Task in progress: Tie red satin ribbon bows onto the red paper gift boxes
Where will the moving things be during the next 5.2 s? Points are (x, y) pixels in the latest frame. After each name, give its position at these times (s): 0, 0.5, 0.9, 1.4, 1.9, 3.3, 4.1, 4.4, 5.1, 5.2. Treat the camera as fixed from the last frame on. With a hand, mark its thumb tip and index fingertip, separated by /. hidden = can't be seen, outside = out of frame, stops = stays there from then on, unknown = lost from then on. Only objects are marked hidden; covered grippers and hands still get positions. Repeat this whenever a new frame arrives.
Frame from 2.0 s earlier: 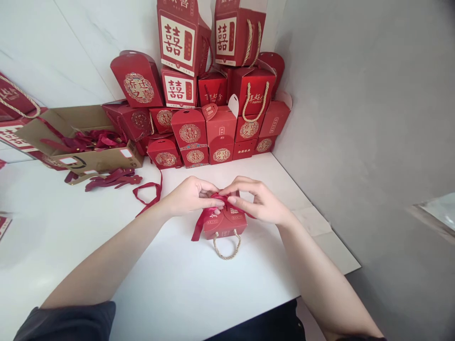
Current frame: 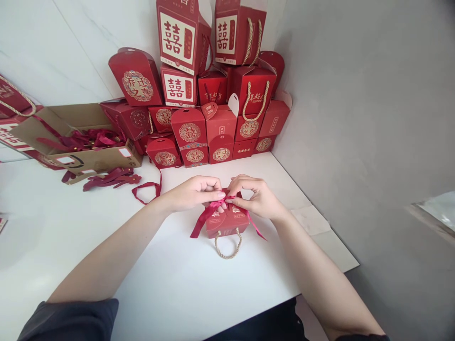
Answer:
red gift box with rope handles: (227, 218) (227, 219) (227, 216) (226, 214) (226, 213) (224, 208) stops
left hand: (227, 195)/(219, 201) (227, 207)/(219, 199) (220, 200)/(224, 200) (220, 197)/(225, 198) (226, 199)/(214, 197) (207, 198)/(217, 202) (206, 194)/(220, 199) (209, 193)/(211, 194) (219, 194)/(211, 201) (219, 188)/(207, 200)
right hand: (229, 199)/(230, 201) (229, 203)/(226, 207) (230, 202)/(227, 207) (229, 197)/(223, 196) (232, 196)/(226, 197) (240, 193)/(235, 193) (236, 191)/(237, 194) (235, 190)/(239, 195) (233, 185)/(234, 199) (233, 185)/(233, 199)

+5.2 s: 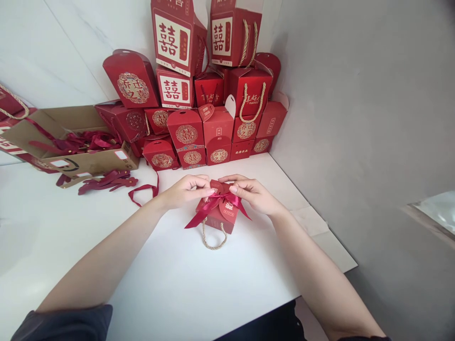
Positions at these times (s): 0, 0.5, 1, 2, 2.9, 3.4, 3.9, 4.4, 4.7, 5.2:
red gift box with rope handles: (220, 208) (219, 207) (218, 204) (218, 205) (211, 205) (217, 209) stops
left hand: (217, 191)/(205, 203) (215, 188)/(204, 201) (212, 188)/(199, 198) (213, 184)/(202, 197) (218, 195)/(195, 192) (220, 206)/(200, 196) (220, 208)/(199, 197) (219, 208)/(196, 196) (219, 208)/(198, 198) (214, 208)/(203, 197)
right hand: (230, 188)/(231, 202) (234, 184)/(230, 197) (241, 175)/(237, 182) (249, 186)/(249, 193) (224, 237)/(220, 244) (229, 184)/(222, 180) (226, 187)/(235, 198) (227, 188)/(238, 198) (230, 186)/(240, 198) (232, 187)/(239, 198)

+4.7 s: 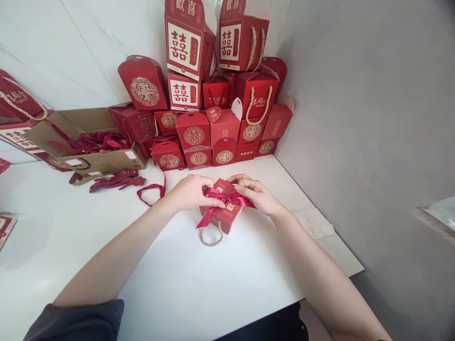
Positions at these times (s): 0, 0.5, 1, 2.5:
left hand: (225, 207)/(205, 197) (220, 207)/(209, 197) (218, 187)/(204, 198) (213, 186)/(209, 192)
right hand: (236, 185)/(246, 198) (238, 186)/(245, 198) (255, 172)/(251, 185) (257, 224)/(252, 223)

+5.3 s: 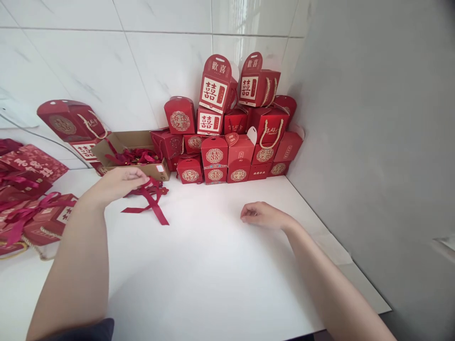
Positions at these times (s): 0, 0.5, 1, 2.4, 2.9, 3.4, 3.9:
red satin ribbon: (149, 197) (162, 168) (180, 177) (216, 175) (228, 184) (244, 202) (257, 207)
small red gift box with gold emblem: (215, 152) (215, 152) (212, 153) (206, 222) stops
left hand: (153, 181)/(147, 182) (169, 155)/(168, 141) (184, 177)/(192, 148) (218, 190)/(215, 162) (229, 207)/(215, 215) (240, 234)/(230, 238) (221, 263)/(202, 263)
right hand: (244, 218)/(243, 220) (232, 141)/(231, 137) (218, 151)/(210, 129) (220, 168)/(219, 166) (233, 157)/(229, 158) (252, 151)/(252, 149) (297, 137)/(300, 134)

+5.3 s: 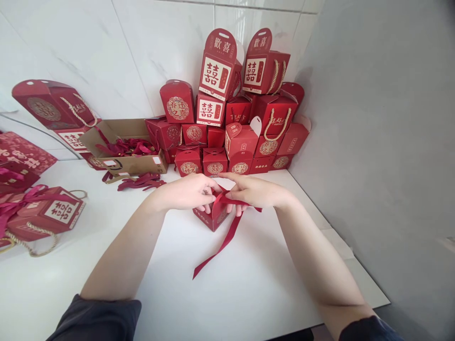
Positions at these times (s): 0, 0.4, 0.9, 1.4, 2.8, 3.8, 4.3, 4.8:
red satin ribbon: (233, 225) (235, 222) (237, 217) (236, 220) (236, 223) (237, 223) (237, 223) (239, 217)
left hand: (214, 203)/(224, 201) (214, 187)/(214, 193) (214, 200)/(208, 184) (199, 192)/(201, 190) (203, 196)/(202, 192) (208, 198)/(209, 197) (213, 185)/(210, 189) unknown
right hand: (226, 199)/(216, 177) (228, 191)/(223, 185) (221, 171)/(220, 162) (214, 186)/(211, 176) (213, 187)/(218, 183) (214, 188)/(215, 185) (213, 188)/(214, 185) (238, 183)/(237, 182)

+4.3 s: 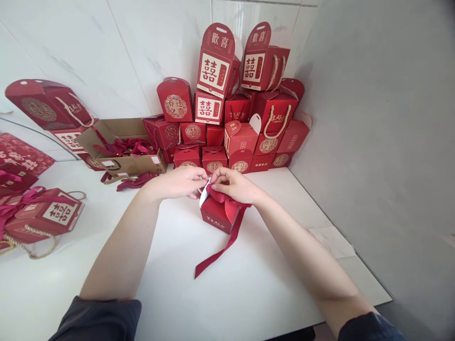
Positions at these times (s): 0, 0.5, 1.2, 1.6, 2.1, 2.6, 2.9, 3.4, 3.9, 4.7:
red satin ribbon: (237, 223) (239, 216) (242, 208) (230, 193) (221, 191) (236, 185) (243, 183) (223, 192) (225, 179) (229, 178)
small red gift box with gold emblem: (220, 208) (219, 207) (221, 207) (221, 207) (219, 207) (222, 208) (229, 209) (244, 212) stops
right hand: (213, 188)/(213, 184) (237, 182)/(237, 181) (247, 196)/(244, 199) (243, 191)/(242, 197) (266, 185)/(260, 188) (279, 150)/(277, 150) (284, 133)/(280, 149) (279, 130)/(275, 144) (240, 163)/(238, 172) (237, 159)/(235, 174)

